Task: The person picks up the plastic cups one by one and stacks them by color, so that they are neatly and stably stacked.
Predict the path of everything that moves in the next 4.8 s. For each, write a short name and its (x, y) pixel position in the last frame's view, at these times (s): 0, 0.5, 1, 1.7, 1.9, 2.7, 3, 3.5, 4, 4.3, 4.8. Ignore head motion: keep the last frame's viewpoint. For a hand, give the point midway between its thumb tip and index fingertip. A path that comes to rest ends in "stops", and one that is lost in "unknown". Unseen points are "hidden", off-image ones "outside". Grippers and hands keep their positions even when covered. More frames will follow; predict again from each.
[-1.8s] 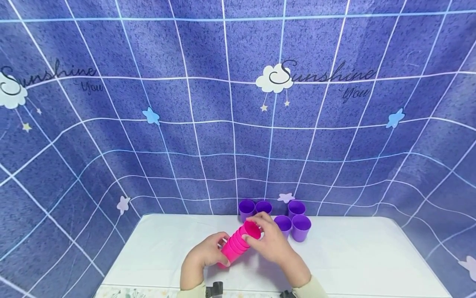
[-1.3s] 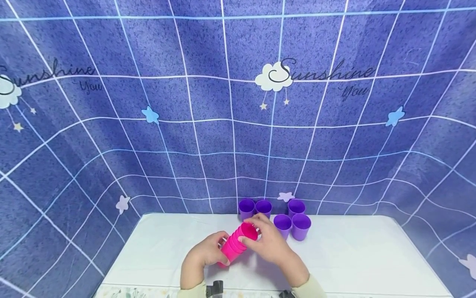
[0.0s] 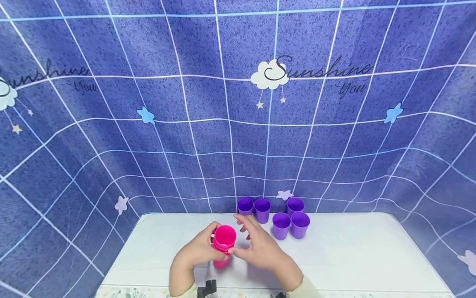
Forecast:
purple plastic cup: (280, 225) (280, 225) (280, 225) (280, 225) (280, 225) (280, 225) (279, 222) (278, 223) (272, 225) (268, 227) (264, 230)
left hand: (222, 245) (214, 247) (213, 230) (236, 208) (245, 209) (257, 216) (259, 221) (258, 224) (260, 225) (260, 226) (261, 232)
right hand: (227, 233) (230, 239) (235, 239) (263, 219) (271, 216) (271, 221) (271, 219) (269, 216) (265, 220) (261, 224) (256, 229)

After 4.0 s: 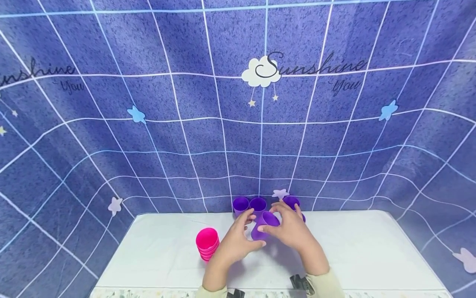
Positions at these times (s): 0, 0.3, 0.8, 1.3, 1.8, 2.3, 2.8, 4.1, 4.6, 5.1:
purple plastic cup: (265, 226) (261, 228) (257, 231) (256, 233) (253, 233) (252, 235) (252, 237) stops
purple plastic cup: (303, 219) (303, 219) (303, 219) (303, 219) (303, 219) (292, 224) (292, 224) (292, 226) stops
left hand: (254, 225) (255, 226) (256, 232) (253, 237) (249, 236) (248, 237) (248, 240) stops
right hand: (260, 220) (256, 224) (250, 229) (249, 231) (266, 225) (282, 216) (285, 213) (285, 219) (284, 219) (284, 215)

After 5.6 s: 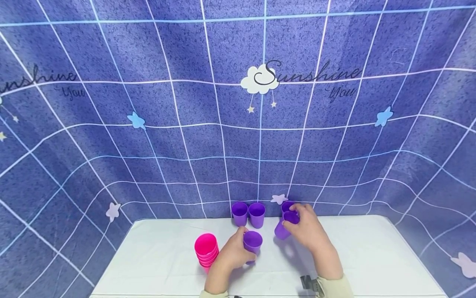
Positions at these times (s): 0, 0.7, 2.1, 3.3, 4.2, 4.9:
purple plastic cup: (286, 226) (283, 224) (272, 225) (263, 224) (264, 230) (262, 233)
right hand: (282, 216) (281, 212) (269, 214) (259, 216) (261, 219) (257, 224)

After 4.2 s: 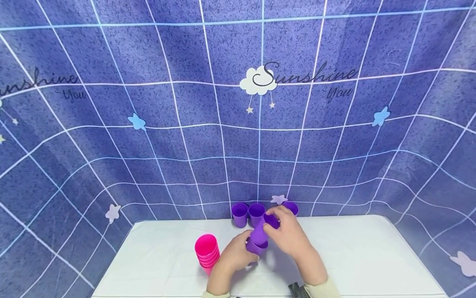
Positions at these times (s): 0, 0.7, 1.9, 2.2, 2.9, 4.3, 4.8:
purple plastic cup: (264, 229) (262, 233) (259, 236) (256, 239) stops
right hand: (260, 219) (256, 225) (250, 234) (247, 238) (246, 236) (269, 215) (272, 215)

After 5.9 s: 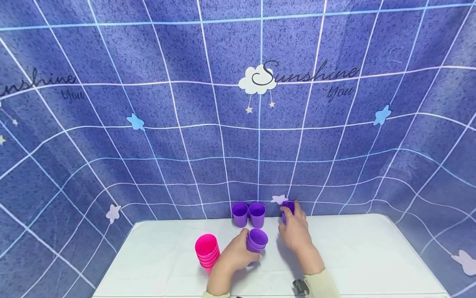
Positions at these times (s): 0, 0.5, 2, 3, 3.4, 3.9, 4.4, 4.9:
purple plastic cup: (287, 211) (284, 211) (282, 211) (280, 214) (279, 216) (274, 220) (270, 220) (265, 222)
right hand: (277, 216) (277, 218) (275, 216) (274, 209) (275, 205) (269, 209) (264, 210) (258, 216)

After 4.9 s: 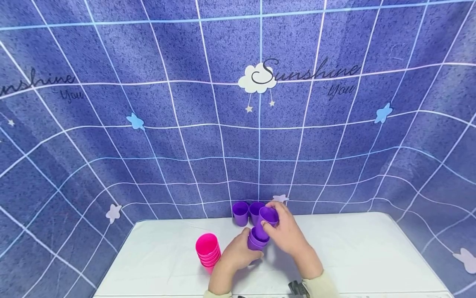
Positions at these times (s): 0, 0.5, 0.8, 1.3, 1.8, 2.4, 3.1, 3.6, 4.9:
purple plastic cup: (266, 222) (260, 226) (259, 227) (257, 231) (257, 231) (257, 231) (255, 234) stops
purple plastic cup: (256, 211) (256, 211) (256, 211) (256, 211) (256, 211) (256, 211) (256, 211) (258, 213) (269, 214)
right hand: (259, 215) (252, 222) (251, 224) (248, 228) (248, 229) (249, 222) (253, 215) (259, 217) (265, 217)

